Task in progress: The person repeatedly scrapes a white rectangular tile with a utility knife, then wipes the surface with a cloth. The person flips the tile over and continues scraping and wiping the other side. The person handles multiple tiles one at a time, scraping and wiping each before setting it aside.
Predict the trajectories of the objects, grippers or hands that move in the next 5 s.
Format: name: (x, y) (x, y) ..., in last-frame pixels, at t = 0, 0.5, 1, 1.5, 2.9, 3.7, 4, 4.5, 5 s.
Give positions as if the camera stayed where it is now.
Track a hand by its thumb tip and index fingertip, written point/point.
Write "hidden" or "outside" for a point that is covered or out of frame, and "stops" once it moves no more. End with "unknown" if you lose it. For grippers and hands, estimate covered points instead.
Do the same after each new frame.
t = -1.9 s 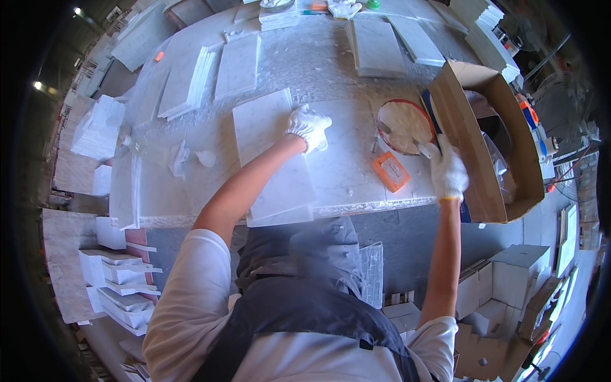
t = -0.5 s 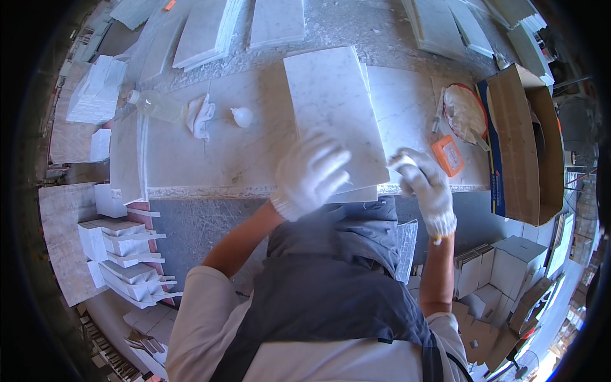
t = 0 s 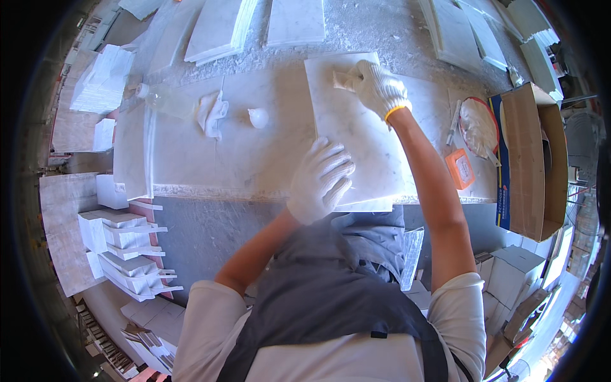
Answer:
white marble tile: (355, 129) (356, 129) (351, 125) (352, 122) (351, 126) (350, 125) (349, 125) (349, 135) (339, 135)
small folded sandpaper piece: (344, 80) (342, 68) (361, 156) (343, 200) (330, 113) (347, 159) (353, 187) (427, 166) (418, 143)
left hand: (346, 180)/(351, 168) (345, 178)/(351, 167) (344, 177)/(347, 164) (340, 193)/(340, 179) (333, 193)/(337, 178) (334, 188)/(332, 174) (373, 153)/(374, 127) (366, 65)/(354, 48) (364, 68)/(352, 54)
right hand: (340, 80)/(355, 80) (338, 66)/(355, 71) (374, 162)/(375, 149) (354, 202)/(354, 186) (341, 111)/(343, 107) (357, 168)/(365, 157) (363, 193)/(369, 185) (429, 177)/(430, 172) (425, 166)/(433, 154)

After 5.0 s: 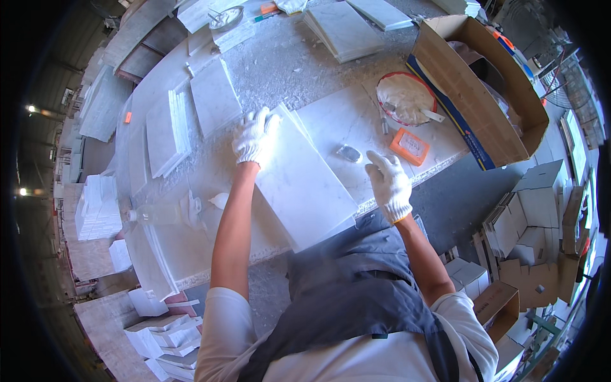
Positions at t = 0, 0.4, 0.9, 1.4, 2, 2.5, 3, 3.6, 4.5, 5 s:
utility knife blade: hidden hidden (405, 100) (302, 139) (298, 144) (280, 134) (278, 135) (272, 138) (269, 142) (270, 137)
left hand: (278, 119)/(265, 111) (281, 121)/(268, 113) (325, 162)/(313, 136) (313, 204)/(304, 189) stops
right hand: (371, 167)/(371, 152) (388, 113)/(392, 98) (421, 101)/(418, 91) (315, 140)/(314, 127) (315, 144)/(318, 138) (292, 139)/(291, 128) (289, 138)/(286, 128) (287, 145)/(281, 136) (282, 145)/(272, 136) (284, 141)/(276, 132)

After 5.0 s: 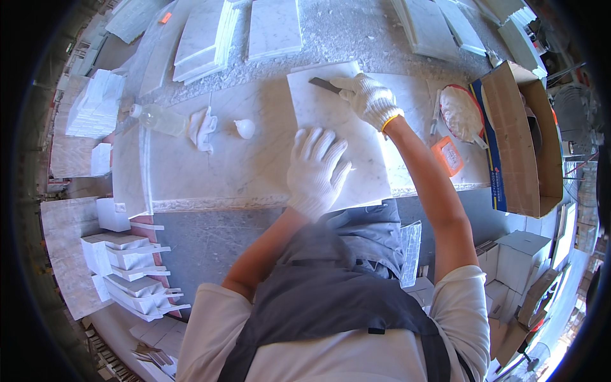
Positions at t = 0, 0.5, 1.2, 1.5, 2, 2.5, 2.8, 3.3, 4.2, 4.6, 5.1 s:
utility knife blade: (327, 85) (325, 93) (324, 124) (326, 119) (325, 176) (352, 142) (325, 158) (330, 168) (339, 181) (341, 182) (438, 134)
left hand: (348, 166)/(343, 145) (339, 159)/(336, 143) (288, 164)/(286, 152) (296, 165)/(294, 152) (280, 163)/(278, 149) (313, 171)/(311, 156) (331, 165)/(326, 164) (334, 172)/(334, 173) (337, 172)/(339, 173) (335, 174)/(338, 172) (318, 173)/(319, 173)
right hand: (341, 95)/(334, 83) (344, 101)/(335, 88) (330, 144)/(317, 129) (335, 144)/(325, 128) (334, 177)/(319, 162) (364, 169)/(365, 149) (348, 181)/(349, 155) (349, 188)/(346, 175) (344, 186)/(348, 183) (342, 195)/(345, 182) (447, 155)/(447, 146)

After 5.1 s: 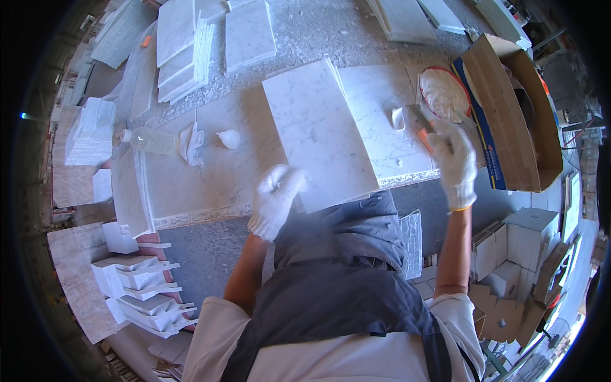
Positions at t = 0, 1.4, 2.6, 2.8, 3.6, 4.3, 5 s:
white marble tile: (318, 133) (319, 132) (210, 77) (180, 52) (185, 49) (177, 42) (177, 42)
utility knife blade: (421, 118) (446, 120) stops
left hand: (301, 173)/(303, 173) (304, 174)/(283, 168) (184, 92)/(189, 94) (162, 60)/(167, 67) (165, 57)/(160, 68) (274, 56)/(272, 42) (340, 107)/(340, 78)
right hand: (432, 138)/(431, 129) (358, 159)/(369, 141) (292, 105)/(293, 84) (289, 104)/(287, 84) (288, 104)/(286, 84) (283, 109)/(283, 86) (334, 236)/(333, 220)

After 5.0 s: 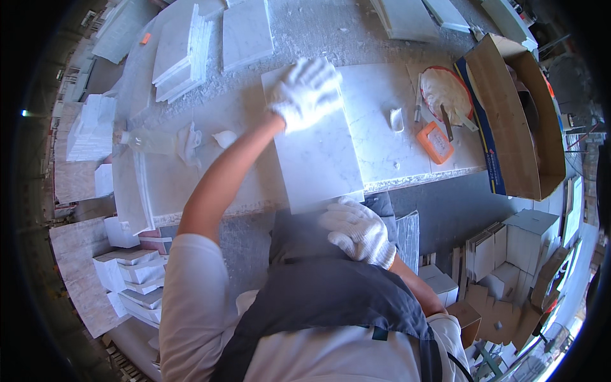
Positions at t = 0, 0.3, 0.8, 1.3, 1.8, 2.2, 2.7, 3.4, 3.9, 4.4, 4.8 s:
utility knife blade: (446, 122) (446, 122) (446, 122) (446, 122) (446, 122) (446, 122) (447, 123) (447, 109) (437, 109) (438, 109) (425, 106)
left hand: (337, 107)/(337, 77) (338, 87)/(332, 59) (362, 206)/(371, 166) (360, 193)/(363, 163) (330, 130)/(325, 101) (340, 124)/(341, 94) (334, 183)/(337, 168) stops
right hand: (326, 240)/(326, 223) (332, 236)/(332, 226) (338, 242)/(328, 236) (330, 231)/(318, 226) (323, 227)/(315, 221) (378, 204)/(389, 186) (441, 137)/(456, 123) (455, 123)/(456, 117) (445, 117)/(446, 113) (447, 119)/(446, 113) (435, 116)/(434, 109)

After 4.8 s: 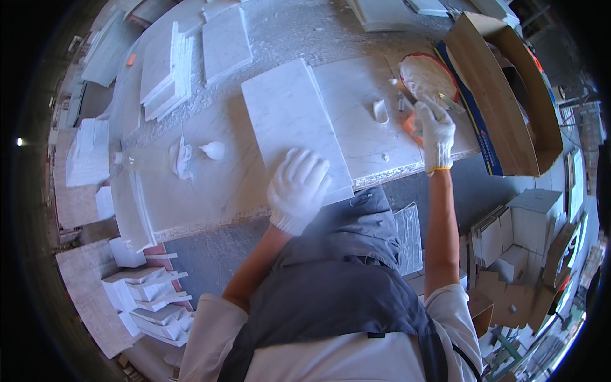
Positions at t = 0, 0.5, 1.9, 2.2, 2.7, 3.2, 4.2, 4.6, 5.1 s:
utility knife blade: (408, 95) (309, 93) (362, 117) (334, 103) (306, 97) (297, 90) (293, 84) (304, 92) (292, 108)
small white squeeze bottle: (214, 150) (214, 150) (216, 147) (242, 136) (270, 130) stops
left hand: (324, 179)/(324, 163) (327, 177)/(325, 163) (227, 146)/(212, 147) (257, 137)/(246, 130) (284, 132)/(273, 125) stops
right hand: (418, 103)/(417, 96) (325, 97)/(326, 90) (360, 139)/(352, 132) (346, 117)/(341, 101) (313, 107)/(313, 93) (302, 98)/(301, 86) (302, 98)/(299, 85) (308, 104)/(303, 91) (302, 124)/(288, 110)

